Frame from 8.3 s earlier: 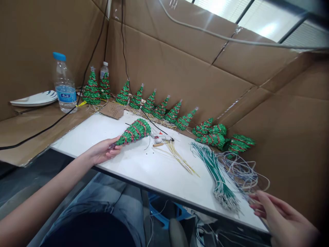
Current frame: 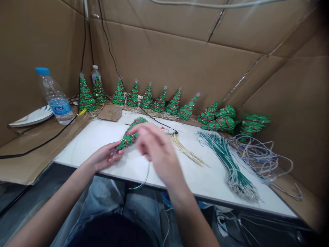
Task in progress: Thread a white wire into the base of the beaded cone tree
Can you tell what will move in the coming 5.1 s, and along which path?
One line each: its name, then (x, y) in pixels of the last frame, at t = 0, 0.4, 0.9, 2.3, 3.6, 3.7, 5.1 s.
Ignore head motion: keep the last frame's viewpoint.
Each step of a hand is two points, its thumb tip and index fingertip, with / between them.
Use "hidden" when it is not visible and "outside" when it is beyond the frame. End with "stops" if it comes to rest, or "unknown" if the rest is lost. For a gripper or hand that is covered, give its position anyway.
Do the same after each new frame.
white and green wire lead: (149, 165) (217, 145) (170, 146) (176, 153) (188, 174) (189, 173) (189, 177)
right hand: (139, 129)/(127, 134) (240, 139)/(221, 133) (185, 143)/(184, 147) (172, 151)/(166, 151) (166, 156)/(169, 157) (167, 156)/(169, 154) (165, 154)/(159, 153)

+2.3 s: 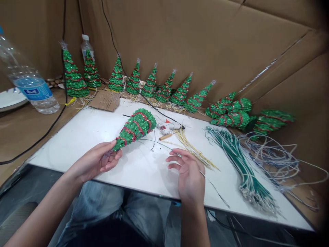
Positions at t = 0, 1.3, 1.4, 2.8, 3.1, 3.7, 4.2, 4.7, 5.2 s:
white and green wire lead: (188, 158) (202, 187) (204, 187) (202, 191) (205, 196) (198, 188) (162, 181) (152, 190) (146, 193)
right hand: (182, 155)/(174, 154) (174, 163)/(178, 162) (176, 162)/(177, 159) (172, 159)/(164, 156) (169, 160)/(169, 162) (165, 161)/(165, 160) (133, 153)/(138, 155) (131, 154)/(131, 158) (121, 152)/(120, 157)

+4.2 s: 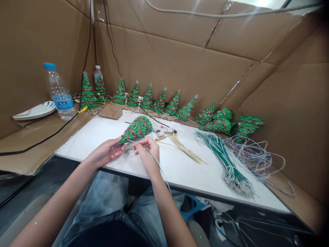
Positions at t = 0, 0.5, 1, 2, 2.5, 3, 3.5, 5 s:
white and green wire lead: (157, 162) (150, 170) (145, 172) (147, 171) (148, 175) (147, 175) (145, 174) (144, 178)
right hand: (135, 143)/(139, 145) (134, 145)/(134, 147) (127, 143)/(126, 147) (128, 142)/(126, 146) (129, 144)/(125, 147) (126, 144)/(124, 146) (126, 144)/(124, 148) (127, 145)/(126, 148)

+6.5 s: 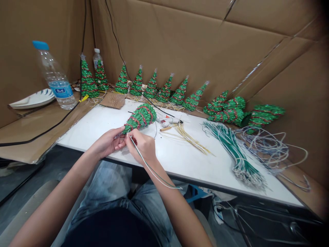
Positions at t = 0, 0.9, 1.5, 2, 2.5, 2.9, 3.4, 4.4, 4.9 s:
right hand: (129, 136)/(128, 139) (128, 137)/(128, 139) (129, 137)/(127, 140) (130, 135)/(128, 139) (134, 132)/(131, 132) (133, 132)/(128, 134) (132, 132)/(127, 133) (133, 131)/(128, 134) (132, 131)/(131, 132)

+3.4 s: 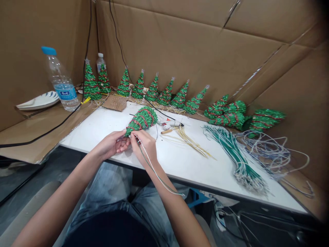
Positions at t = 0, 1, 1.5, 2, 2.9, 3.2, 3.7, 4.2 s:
white and green wire lead: (155, 172) (154, 173) (154, 172) (149, 177) (154, 171) stops
left hand: (130, 131)/(130, 139) (131, 132)/(131, 140) (131, 131)/(130, 141) (131, 131)/(131, 140) (132, 131)/(131, 140) (132, 131)/(131, 141) (131, 132)/(130, 141) (130, 131)/(126, 145)

